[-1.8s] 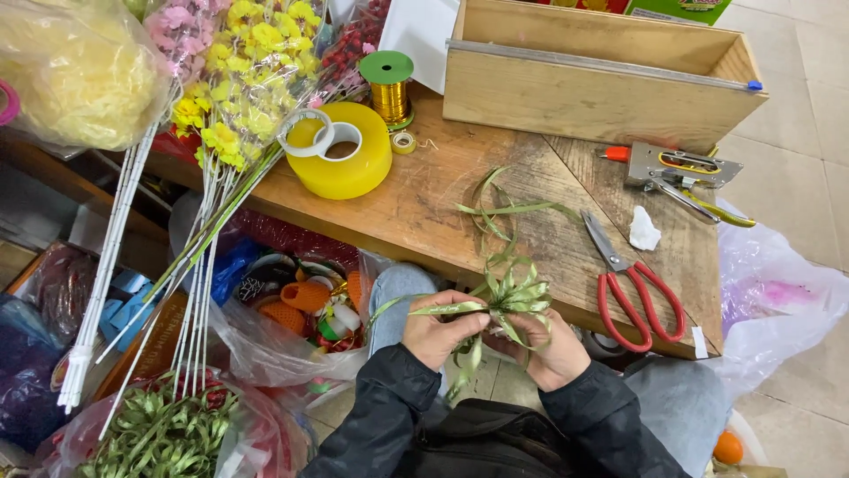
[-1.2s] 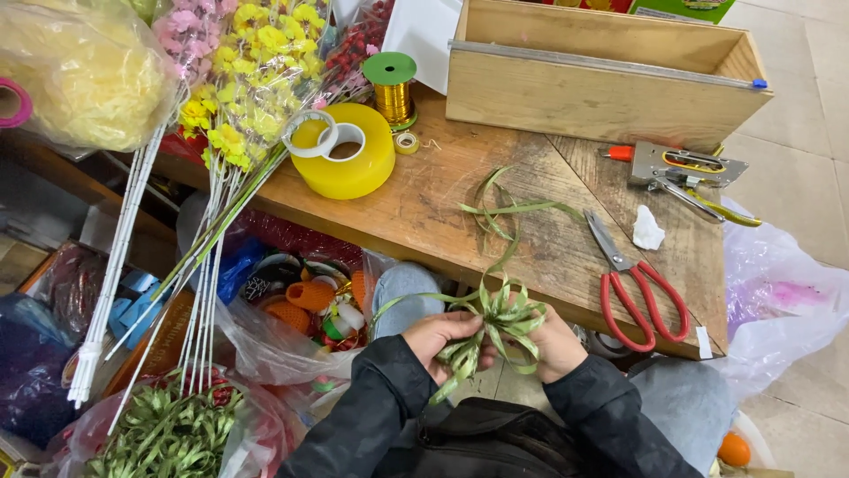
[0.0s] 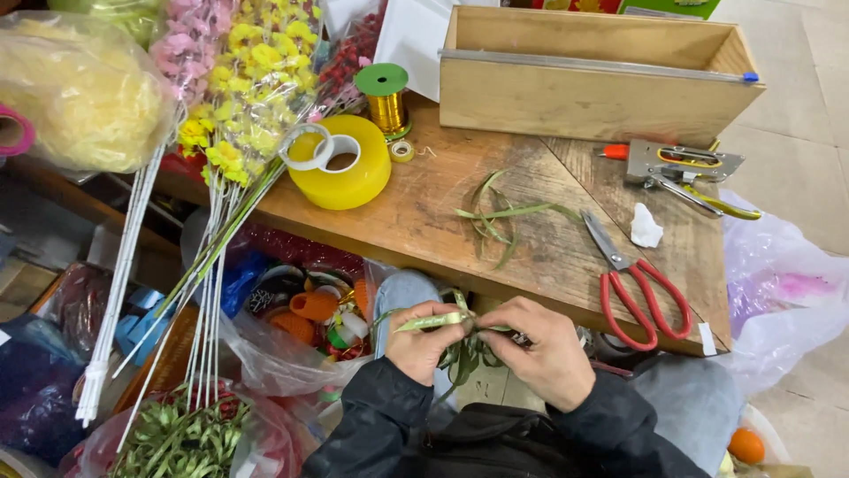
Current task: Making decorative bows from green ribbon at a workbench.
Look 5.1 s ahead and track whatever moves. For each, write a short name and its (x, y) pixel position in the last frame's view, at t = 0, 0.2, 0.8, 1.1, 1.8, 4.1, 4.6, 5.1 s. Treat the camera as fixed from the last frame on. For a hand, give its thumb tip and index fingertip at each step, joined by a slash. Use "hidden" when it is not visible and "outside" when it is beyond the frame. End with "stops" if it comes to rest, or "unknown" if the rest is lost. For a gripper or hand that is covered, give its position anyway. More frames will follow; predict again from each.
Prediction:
green ribbon bow: (467, 339) (468, 346) (480, 396) (469, 400) (480, 381) hidden hidden hidden
left hand: (465, 327)/(462, 312) (473, 323)/(467, 317) (489, 368)/(495, 369) (485, 371)/(498, 373) (485, 349)/(494, 350) unknown
right hand: (484, 336)/(477, 323) (484, 338)/(482, 331) (533, 291)/(521, 296) (517, 315)/(495, 302) (527, 331)/(520, 336) unknown

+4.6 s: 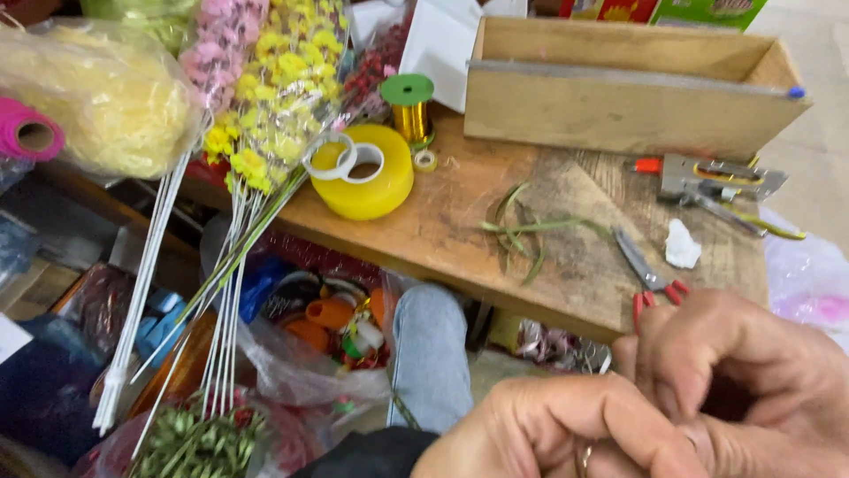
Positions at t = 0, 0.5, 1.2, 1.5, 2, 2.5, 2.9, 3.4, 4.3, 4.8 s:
green ribbon bow: hidden hidden (589, 443) (592, 476) (605, 443) (570, 359) (588, 350) (552, 344) (582, 356) (586, 351)
right hand: (675, 446)/(677, 415) (644, 384)/(662, 377) (665, 395)/(642, 395) (660, 426)/(646, 430) (642, 368)/(607, 376) (628, 335)/(636, 295) (603, 363)/(616, 329) (582, 389)/(587, 331) (608, 347)/(636, 365) (612, 333)/(611, 342)

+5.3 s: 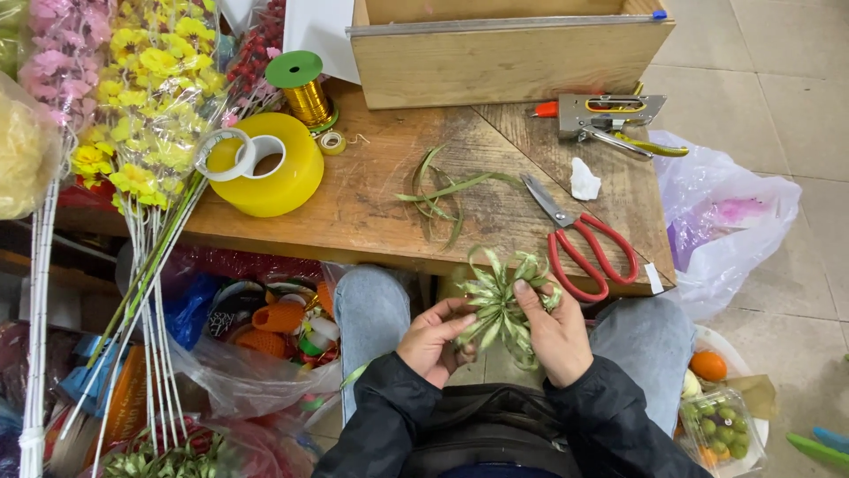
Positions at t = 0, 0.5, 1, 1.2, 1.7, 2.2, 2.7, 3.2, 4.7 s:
green ribbon bow: (504, 304) (505, 311) (485, 311) (484, 312) (480, 307) (399, 281) (411, 183) stops
red-handled scissors: (574, 232) (574, 232) (574, 232) (574, 232) (574, 232) (574, 232) (574, 232) (561, 231) (448, 294)
long green ribbon strand: hidden hidden hidden hidden hidden hidden (378, 278) (384, 265) (402, 269)
left hand: (475, 317)/(475, 307) (460, 308)/(462, 305) (489, 322)/(476, 312) (483, 323)/(475, 315) (478, 319)/(470, 316) (383, 296)/(390, 289) (363, 221)/(358, 224) (383, 263)/(376, 259) (406, 261)/(404, 229)
right hand: (521, 282)/(520, 264) (520, 294)/(519, 302) (499, 317)/(502, 289) (495, 324)/(495, 292) (510, 312)/(513, 286) (501, 300)/(493, 294) (598, 280)/(602, 269) (570, 278)/(585, 245) (462, 283)/(441, 316)

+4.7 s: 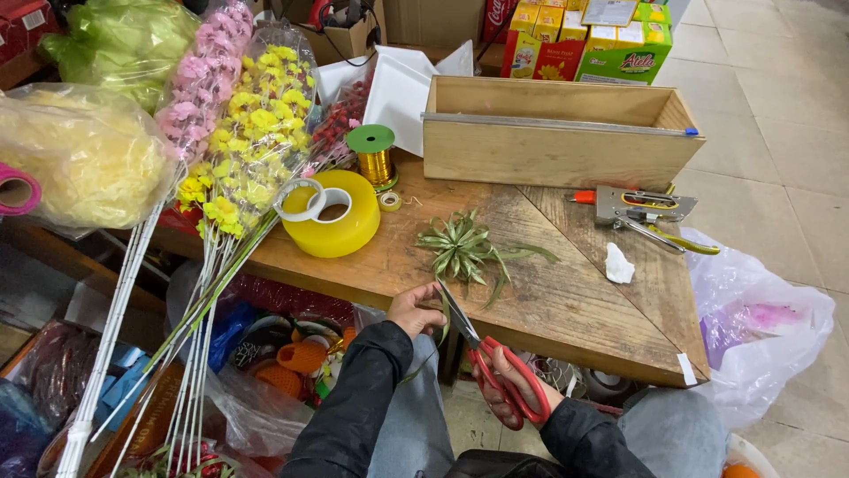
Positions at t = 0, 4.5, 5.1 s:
long green ribbon strand: (439, 325) (395, 394) (421, 385)
left hand: (444, 319)/(445, 288) (382, 405)/(366, 377) (416, 377)/(420, 371)

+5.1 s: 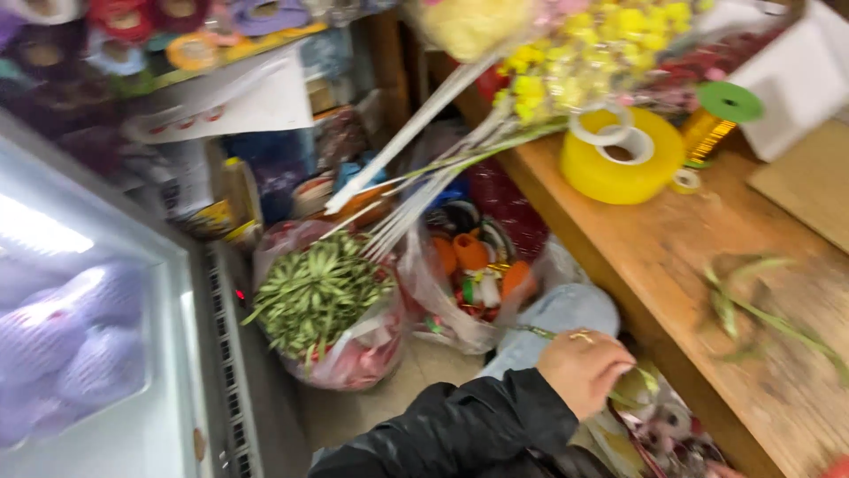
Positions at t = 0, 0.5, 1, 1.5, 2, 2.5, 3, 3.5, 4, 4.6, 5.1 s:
long green ribbon strand: (624, 374) (661, 405) outside outside outside outside outside outside outside outside outside
left hand: (627, 365)/(631, 363) outside outside outside (845, 461)/outside outside outside outside outside outside outside/(842, 465)

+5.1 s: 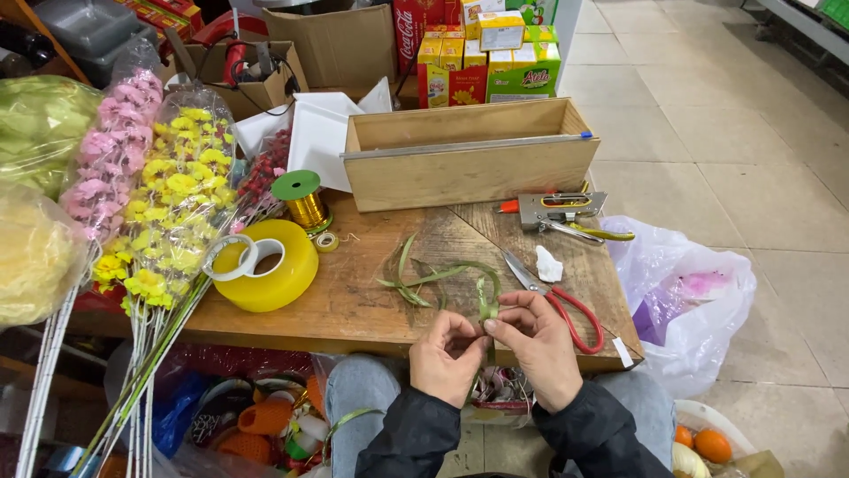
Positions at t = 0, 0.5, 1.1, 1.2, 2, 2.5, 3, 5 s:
long green ribbon strand: (487, 305) (483, 309) (483, 328) (481, 331) (483, 329) (487, 343) (528, 316) (505, 311)
left hand: (488, 336)/(470, 341) (486, 341)/(487, 332) (486, 345)/(483, 324) (486, 346)/(482, 323) (488, 350)/(484, 322) (489, 352)/(485, 321) (464, 399)/(482, 399) (412, 254)/(417, 246)
right hand: (488, 322)/(498, 302) (491, 319)/(498, 295) (495, 327)/(493, 328) (493, 327)/(490, 328) (488, 333)/(477, 330) (485, 335)/(479, 336) (538, 302)/(540, 307) unknown

